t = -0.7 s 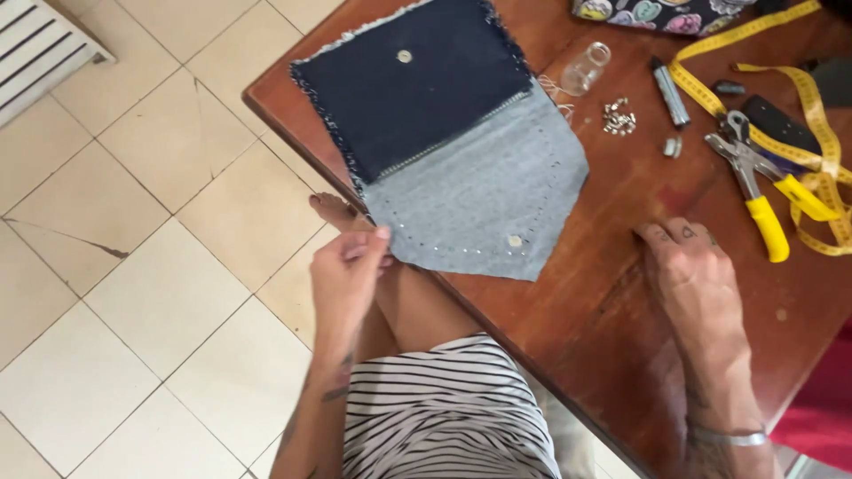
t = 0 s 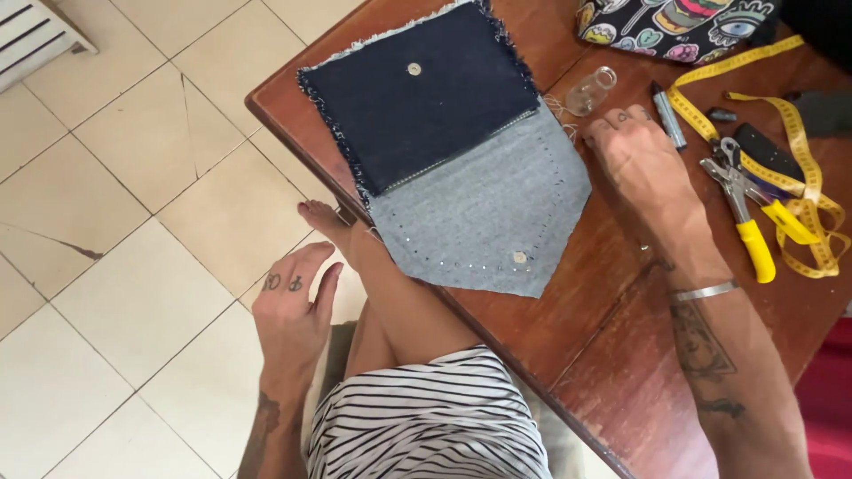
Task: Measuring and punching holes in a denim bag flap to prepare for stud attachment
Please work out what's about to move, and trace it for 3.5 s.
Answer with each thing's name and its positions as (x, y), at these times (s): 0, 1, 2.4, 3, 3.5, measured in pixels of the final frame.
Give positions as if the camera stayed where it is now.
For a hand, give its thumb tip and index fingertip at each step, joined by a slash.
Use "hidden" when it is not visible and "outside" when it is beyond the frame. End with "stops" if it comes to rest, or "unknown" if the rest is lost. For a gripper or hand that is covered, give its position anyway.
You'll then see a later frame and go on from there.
denim bag with pointed flap: (447, 150) (445, 139) (436, 147) (444, 187) (433, 192)
small metal stud: hidden hidden (559, 242) (515, 310) hidden
left hand: (333, 263)/(330, 249) (485, 214)/(470, 236) (491, 243)/(489, 239) (474, 322)/(470, 317) (458, 328)/(458, 319)
right hand: (589, 133)/(587, 131) (561, 291)/(563, 288) (564, 248)/(567, 242) (518, 311)/(513, 311) (475, 313)/(471, 316)

